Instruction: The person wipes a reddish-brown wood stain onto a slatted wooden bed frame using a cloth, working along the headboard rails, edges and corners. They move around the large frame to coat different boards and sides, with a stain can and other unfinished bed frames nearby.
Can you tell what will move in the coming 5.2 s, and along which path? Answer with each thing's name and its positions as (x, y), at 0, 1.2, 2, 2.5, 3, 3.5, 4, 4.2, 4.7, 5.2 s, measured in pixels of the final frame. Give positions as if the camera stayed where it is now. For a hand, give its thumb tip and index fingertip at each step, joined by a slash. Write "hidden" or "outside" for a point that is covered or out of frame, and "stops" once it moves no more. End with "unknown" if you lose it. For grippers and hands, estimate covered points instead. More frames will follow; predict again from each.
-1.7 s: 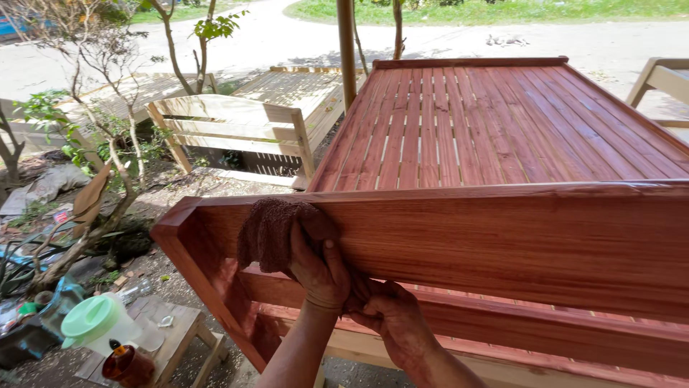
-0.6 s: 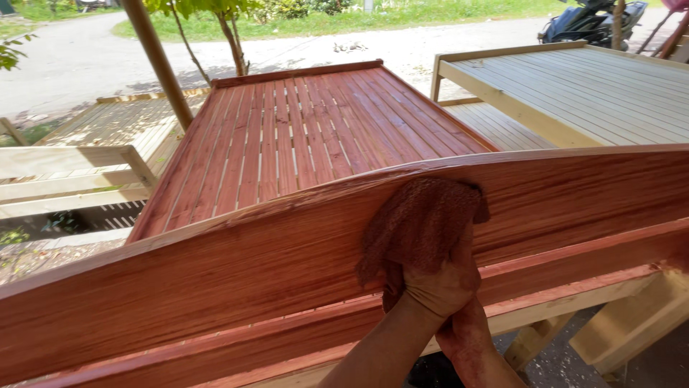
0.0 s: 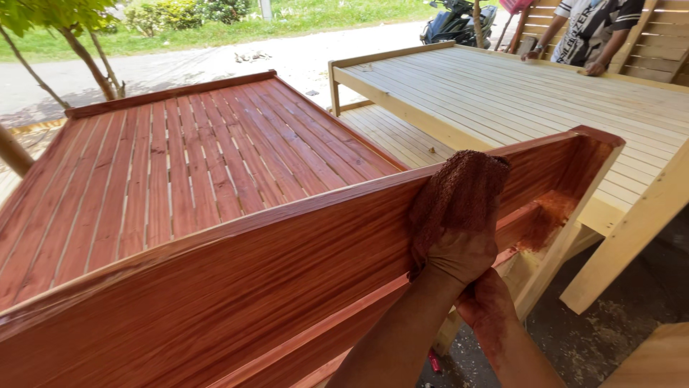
reddish-brown stained cloth: (458, 199) (578, 148) (479, 139) (412, 153) (271, 188) outside outside outside outside outside
left hand: (486, 218)/(500, 168) (606, 171)/(666, 113) (557, 151)/(549, 132) (447, 158)/(438, 144) (264, 197)/(266, 175) outside outside outside unknown
right hand: (472, 252)/(457, 242) (556, 225)/(549, 218) (498, 207)/(482, 195) (391, 222)/(380, 214) (245, 270)/(232, 259) outside outside outside outside outside

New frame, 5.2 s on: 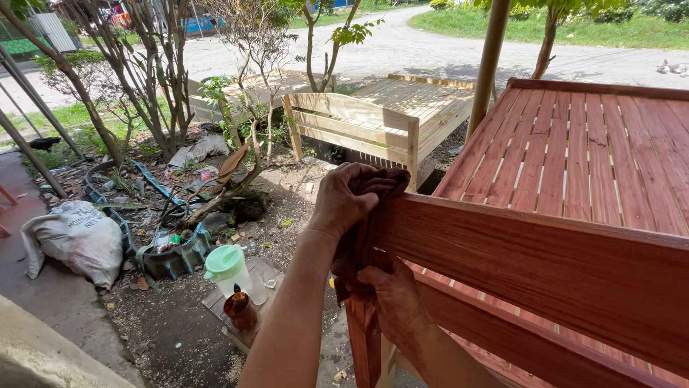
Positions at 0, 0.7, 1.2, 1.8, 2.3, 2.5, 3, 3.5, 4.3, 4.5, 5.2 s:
reddish-brown stained cloth: (364, 216) (357, 199) (353, 209) (357, 232) (356, 255) (360, 273) (367, 323) (371, 355) outside outside (393, 355)
left hand: (374, 194)/(376, 169) (366, 230)/(377, 196) (368, 241)/(374, 215) (371, 267)/(370, 251) (369, 285)/(371, 261) (371, 298)/(376, 277) (373, 346)/(377, 322) (374, 380)/(379, 352) outside outside/(360, 378) (393, 355)/(373, 354)
right hand: (363, 272)/(363, 252) (351, 302)/(350, 290) (343, 307)/(344, 300) (333, 312)/(333, 306) (344, 323)/(344, 315) (351, 346)/(348, 348) outside outside outside outside outside/(436, 386)

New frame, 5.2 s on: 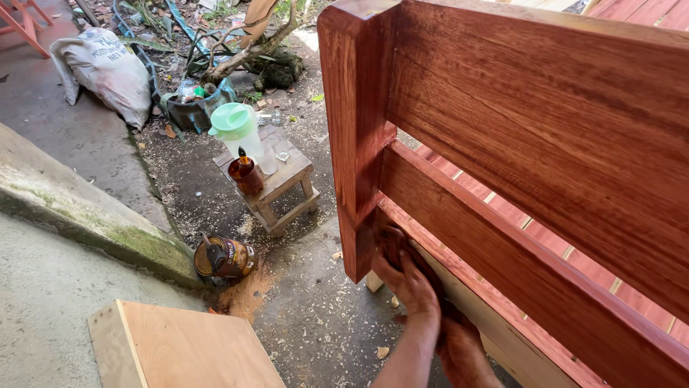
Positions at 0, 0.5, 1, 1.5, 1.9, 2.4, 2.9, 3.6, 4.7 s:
reddish-brown stained cloth: (401, 253) (398, 232) (388, 256) (393, 242) (394, 266) (459, 313) outside (432, 279) (509, 332)
left hand: (401, 253)/(380, 247) (389, 231)/(370, 216) (377, 248)/(361, 237) (385, 241)/(367, 226) (382, 245)/(362, 233) (439, 287)/(406, 280) outside/(539, 381) (401, 245)/(374, 228) (504, 333)/(479, 313)
right hand: (437, 312)/(438, 293) (427, 304)/(427, 285) (410, 317)/(409, 299) (414, 305)/(418, 280) (417, 318)/(416, 297) (496, 386)/(497, 342) outside (439, 330)/(439, 309) outside

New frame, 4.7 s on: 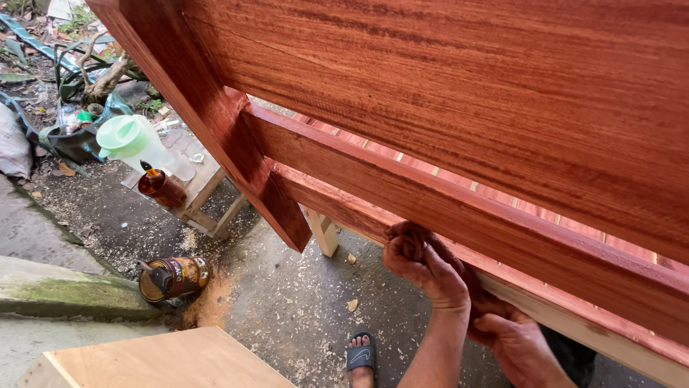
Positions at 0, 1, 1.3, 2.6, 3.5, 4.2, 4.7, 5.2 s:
reddish-brown stained cloth: (428, 248) (347, 231) (400, 256) (354, 235) (465, 273) (443, 261) (330, 212) (379, 252)
left hand: (422, 249)/(399, 240) (311, 195)/(285, 211) (363, 219)/(353, 216) (310, 200)/(306, 206) (436, 259)/(409, 249) (405, 228)/(397, 232) (293, 174)/(278, 163) (351, 193)/(342, 186)
right hand: (480, 319)/(472, 296) (378, 263)/(379, 256) (446, 293)/(445, 286) (378, 266)/(378, 258) (523, 320)/(517, 311) (487, 308)/(482, 296) (347, 246)/(349, 239) (407, 283)/(411, 277)

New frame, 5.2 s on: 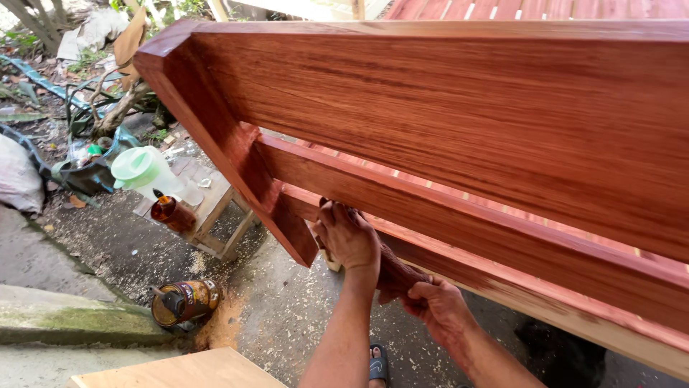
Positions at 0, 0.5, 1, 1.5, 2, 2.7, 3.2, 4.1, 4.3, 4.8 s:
reddish-brown stained cloth: (382, 261) (495, 300) (576, 326) (590, 327) (546, 311) outside outside (444, 262) (415, 249) (510, 287)
left hand: (352, 207)/(344, 201) (494, 273)/(481, 257) (650, 362)/(644, 327) (601, 368)/(624, 332) (582, 347)/(596, 314) outside outside (441, 288)/(462, 281) (407, 270)/(425, 260) (510, 320)/(529, 308)
right hand: (411, 289)/(414, 284) (523, 330)/(520, 324) (627, 363)/(613, 345) (579, 340)/(574, 337) (565, 341)/(553, 331) outside outside (439, 255)/(423, 247) (408, 236)/(393, 228) (526, 275)/(512, 264)

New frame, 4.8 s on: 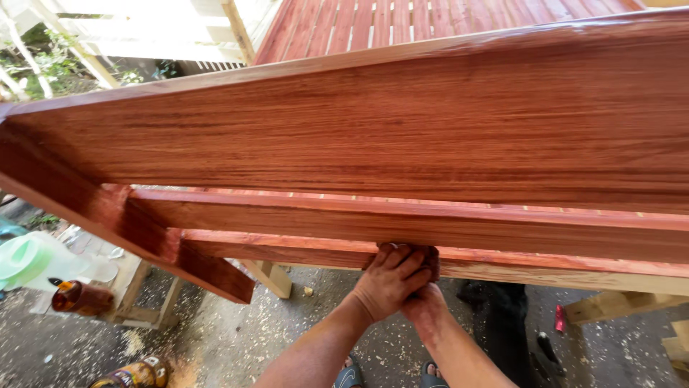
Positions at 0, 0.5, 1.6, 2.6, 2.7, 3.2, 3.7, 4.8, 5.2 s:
reddish-brown stained cloth: (415, 259) (533, 270) (501, 268) (386, 253) (388, 254) (383, 253) (383, 255) (428, 262) (439, 262)
left hand: (417, 287)/(429, 272) (543, 305)/(565, 287) (498, 314)/(517, 301) (398, 286)/(411, 273) (397, 286)/(410, 272) (392, 288)/(409, 270) (393, 293)/(408, 272) (437, 308)/(454, 293) (448, 299)/(468, 283)
right hand: (427, 245)/(414, 239) (551, 263)/(529, 253) (500, 256)/(494, 252) (437, 271)/(439, 260) (442, 271)/(441, 265) (447, 271)/(445, 268) (444, 270)/(441, 269) (424, 277)/(397, 283) (453, 257)/(442, 245)

